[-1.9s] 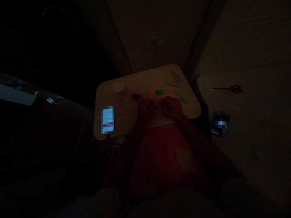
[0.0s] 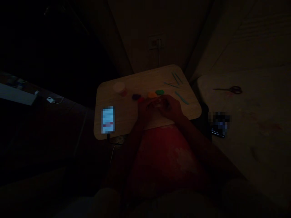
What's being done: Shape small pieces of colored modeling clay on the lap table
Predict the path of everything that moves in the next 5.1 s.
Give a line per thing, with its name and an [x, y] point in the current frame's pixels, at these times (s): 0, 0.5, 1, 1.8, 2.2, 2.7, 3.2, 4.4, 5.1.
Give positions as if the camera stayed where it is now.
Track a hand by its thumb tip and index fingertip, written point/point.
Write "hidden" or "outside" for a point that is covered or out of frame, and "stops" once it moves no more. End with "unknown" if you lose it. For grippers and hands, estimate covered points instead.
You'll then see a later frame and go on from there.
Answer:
small red-orange clay piece: [156, 104] hidden hidden [162, 101] [162, 100] [161, 102] stops
left hand: [155, 101]/[159, 99] [159, 104]/[159, 96] [161, 105]/[159, 94] stops
right hand: [157, 108]/[158, 98] [158, 106]/[156, 103] [159, 106]/[156, 105] [163, 100]/[159, 101] [165, 99]/[160, 95] [161, 101]/[162, 104] [167, 97]/[163, 99] [160, 102]/[161, 103] [160, 102]/[160, 104]

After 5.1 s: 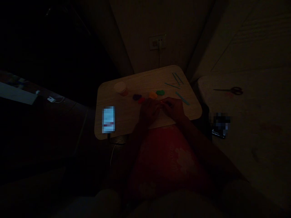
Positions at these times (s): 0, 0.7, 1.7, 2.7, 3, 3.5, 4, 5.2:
small red-orange clay piece: [162, 103] [161, 105] [160, 105] [161, 101] [161, 100] [171, 98] [168, 96] [167, 97]
left hand: [161, 107]/[160, 104] [162, 108]/[160, 105] [159, 105]/[159, 104] [158, 105]/[157, 100] [157, 105]/[156, 100] [159, 107]/[159, 98] [156, 106]/[156, 103] [155, 105]/[156, 105]
right hand: [161, 103]/[160, 104] [160, 105]/[158, 108] [159, 106]/[157, 105] [166, 98]/[170, 106] [166, 98]/[162, 100] [168, 96]/[171, 98] [166, 96]/[165, 94] [166, 97]/[164, 100]

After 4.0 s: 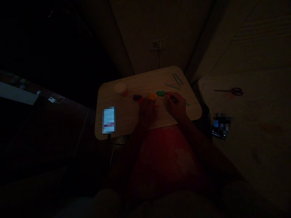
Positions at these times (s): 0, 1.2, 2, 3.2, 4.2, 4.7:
right hand: [166, 97]/[165, 95] [166, 98]/[164, 100] [166, 100]/[163, 100] [167, 96]/[164, 101] [166, 97]/[164, 96] [165, 99]/[166, 101]

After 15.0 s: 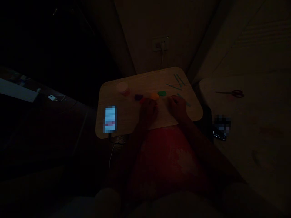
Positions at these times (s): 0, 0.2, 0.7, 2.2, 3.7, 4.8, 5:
small red-orange clay piece: [170, 99] [169, 98] [168, 98] [168, 98] [166, 101] stops
right hand: [168, 97]/[170, 104] [172, 95]/[171, 102] [170, 96]/[166, 96] [168, 97]/[165, 96] [165, 100]/[166, 104] stops

